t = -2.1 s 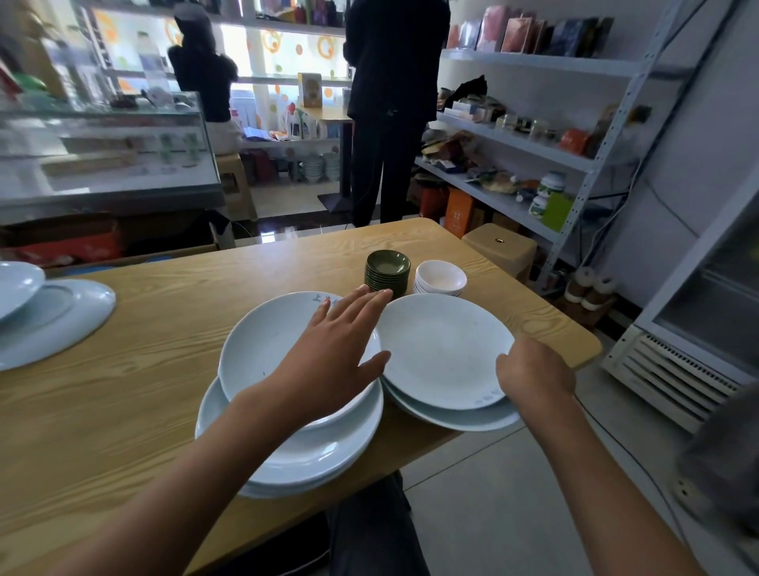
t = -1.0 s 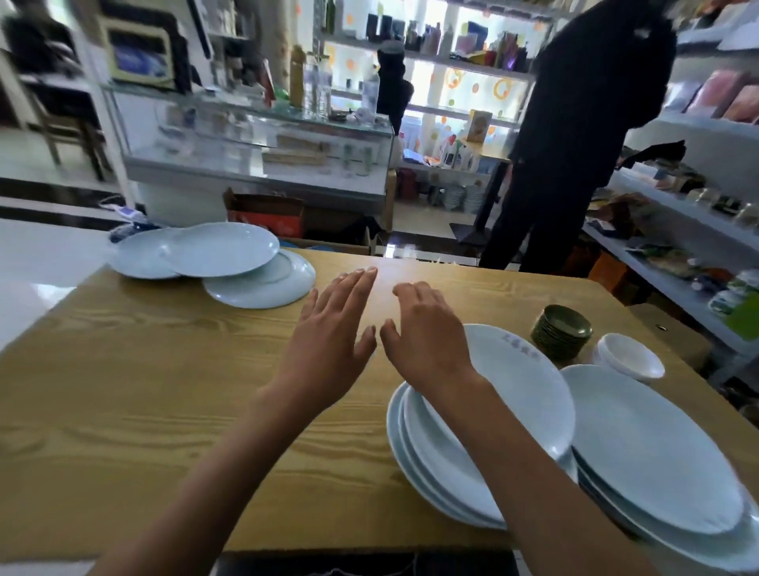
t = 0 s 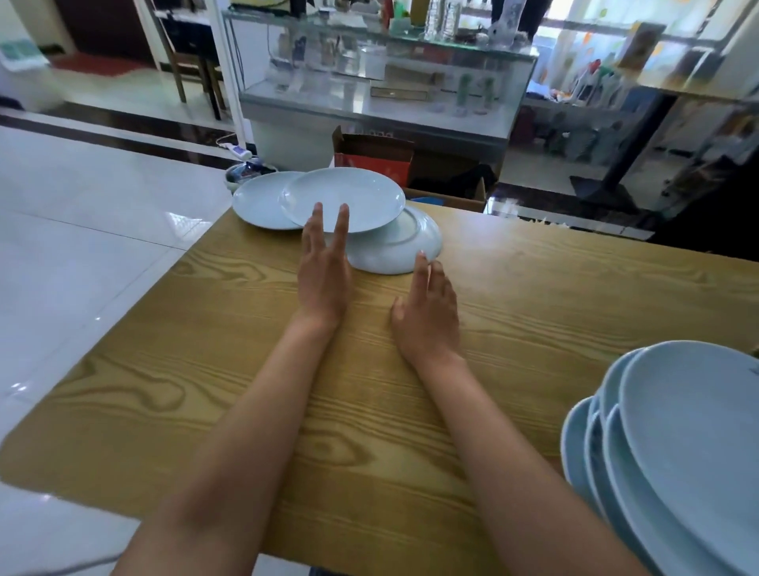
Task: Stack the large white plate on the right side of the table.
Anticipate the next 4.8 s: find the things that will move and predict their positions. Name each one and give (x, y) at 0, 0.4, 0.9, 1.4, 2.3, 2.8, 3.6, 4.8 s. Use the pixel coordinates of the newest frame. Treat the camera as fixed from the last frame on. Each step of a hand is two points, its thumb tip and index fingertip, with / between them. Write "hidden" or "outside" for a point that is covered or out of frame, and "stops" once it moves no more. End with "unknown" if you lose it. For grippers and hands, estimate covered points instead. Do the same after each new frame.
large oval white plate: (344, 198) (344, 198) (336, 213) (409, 208) (713, 301) outside outside outside
left hand: (337, 254)/(342, 204) (338, 243)/(344, 221) (342, 257)/(342, 255) (424, 262)/(425, 251) outside (728, 413)/outside outside outside
right hand: (401, 299)/(424, 252) (407, 299)/(427, 259) (408, 300)/(435, 262) (485, 291)/(559, 223) outside outside outside outside

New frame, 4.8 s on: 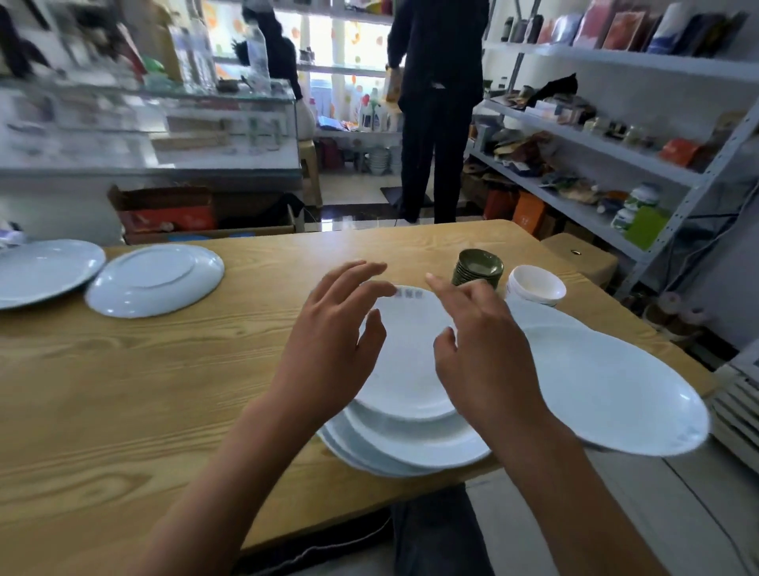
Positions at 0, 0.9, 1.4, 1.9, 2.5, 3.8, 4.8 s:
round white plate: (38, 272) (38, 272) (38, 272) (20, 277) outside (448, 351) (445, 374)
left hand: (376, 313)/(390, 293) (50, 360)/(52, 327) (20, 314)/(35, 317) (20, 315)/(28, 306) outside (390, 358)/(398, 297) (380, 362)/(384, 310)
right hand: (435, 324)/(429, 261) (137, 364)/(132, 324) (124, 342)/(119, 321) (123, 342)/(122, 326) (86, 356)/(83, 284) (483, 430)/(493, 406) (426, 420)/(434, 370)

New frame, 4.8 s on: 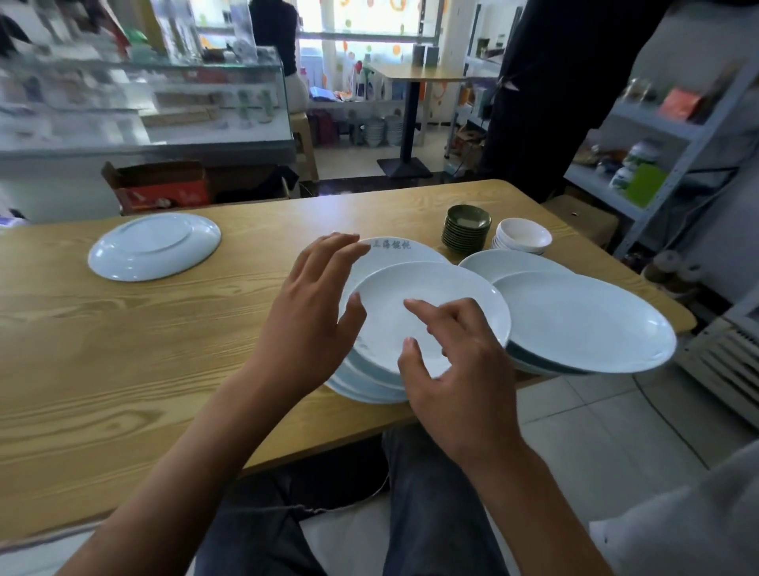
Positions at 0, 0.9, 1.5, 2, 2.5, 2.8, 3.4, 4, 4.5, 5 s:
white plate with lettering: (154, 246) (154, 246) (154, 246) (144, 243) (147, 211) (91, 193) (133, 197) (226, 155) (430, 182) (564, 231)
left hand: (361, 293)/(362, 245) (143, 300)/(124, 276) (136, 248)/(98, 232) (125, 246)/(102, 250) (114, 216)/(100, 205) (109, 213)/(26, 161) (133, 219)/(113, 205) (212, 195)/(198, 185) (400, 218)/(398, 209) (526, 278)/(549, 229)
right hand: (402, 339)/(410, 295) (209, 318)/(214, 295) (204, 247)/(213, 231) (198, 235)/(203, 237) (167, 197)/(168, 192) (102, 198)/(95, 182) (153, 179)/(125, 145) (289, 202)/(303, 119) (457, 236)/(471, 218) (633, 267)/(637, 250)

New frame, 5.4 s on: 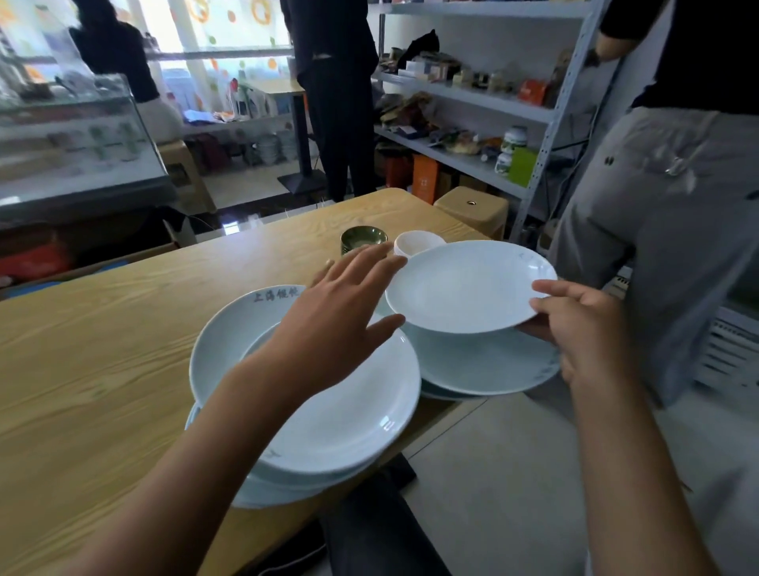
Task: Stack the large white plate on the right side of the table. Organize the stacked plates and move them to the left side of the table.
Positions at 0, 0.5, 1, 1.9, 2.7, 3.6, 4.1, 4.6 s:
round white plate: (338, 401) (338, 401) (338, 401) (338, 401) (309, 382) (106, 295) (78, 250) (73, 243)
white plate with lettering: (471, 286) (458, 301) (452, 306) stops
stack of deep white plates: (267, 410) (267, 410) (267, 410) (267, 410) (282, 424) (116, 340) (95, 290) (92, 281)
left hand: (407, 321)/(407, 254) (385, 318)/(384, 264) (374, 321)/(379, 282) (231, 361)/(210, 322) (203, 373)/(196, 346) outside/(5, 329) outside (2, 286)/outside
right hand: (529, 305)/(526, 287) (504, 306)/(511, 305) (479, 317)/(498, 320) (349, 417)/(382, 354) (321, 444)/(339, 386) (136, 312)/(169, 289) (123, 256)/(134, 248) (119, 241)/(129, 242)

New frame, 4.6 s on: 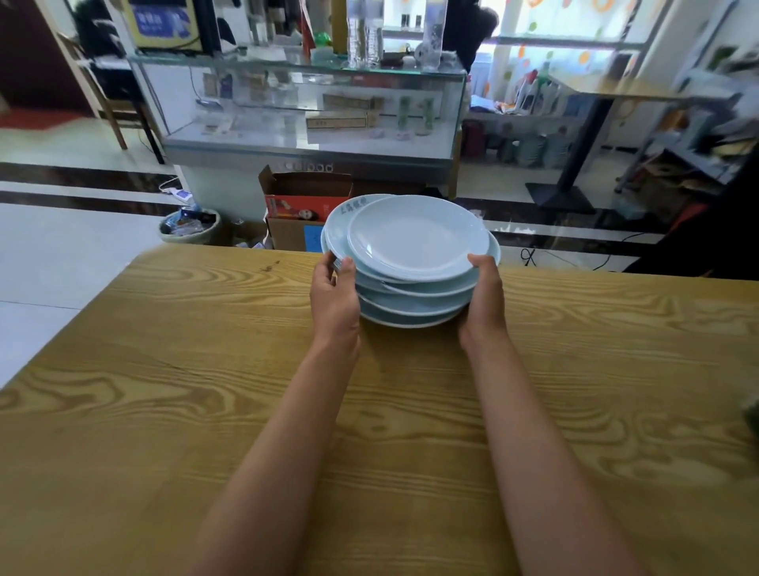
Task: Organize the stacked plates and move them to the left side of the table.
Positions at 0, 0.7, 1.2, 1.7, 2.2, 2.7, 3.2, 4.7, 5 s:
large oval white plate: hidden hidden hidden hidden hidden hidden outside (705, 308) (691, 307)
white plate with lettering: outside outside outside outside outside (670, 489) (667, 489) (585, 271) (581, 271)
stack of shallow white plates: outside outside outside outside outside outside outside (574, 335) (575, 338)
left hand: (346, 260)/(335, 250) (419, 432)/(413, 396) outside outside outside (618, 525)/(574, 487) (583, 551)/(547, 507) (550, 304)/(526, 305) (584, 398)/(589, 393)
right hand: (460, 254)/(455, 250) (497, 485)/(508, 433) unknown

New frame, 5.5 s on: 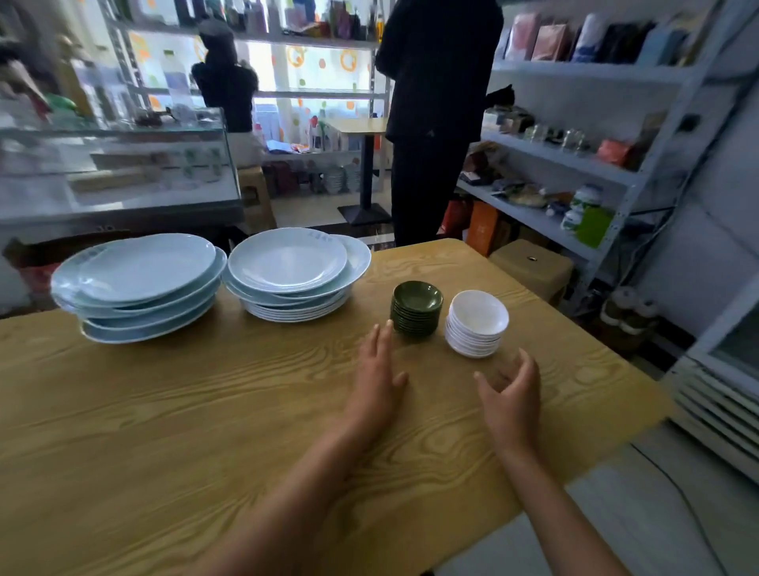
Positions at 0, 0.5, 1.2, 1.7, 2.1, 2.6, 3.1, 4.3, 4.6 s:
round white plate: (146, 267) (146, 267) (146, 267) (146, 267) (146, 267) (146, 267) (146, 267) (162, 270) (169, 271)
stack of deep white plates: (140, 304) (140, 304) (140, 304) (140, 304) (140, 304) (140, 304) (140, 304) (159, 307) (162, 308)
stack of small green bowls: (415, 308) (420, 293) (390, 251) stops
stack of small white bowls: (476, 323) (467, 304) (426, 249) stops
left hand: (404, 374)/(389, 320) (425, 317)/(418, 285) (404, 264)/(388, 253) (397, 292)/(368, 265) (368, 346)/(357, 325) (153, 377)/(158, 368) (29, 293)/(34, 292) (73, 271)/(75, 261) (86, 272)/(88, 265)
right hand: (474, 375)/(516, 351) (450, 324)/(463, 303) (414, 261)/(425, 247) (423, 289)/(463, 264) (409, 336)/(423, 317) (257, 373)/(272, 351) (165, 302)/(201, 279) (150, 310)/(195, 275) (150, 308)/(204, 272)

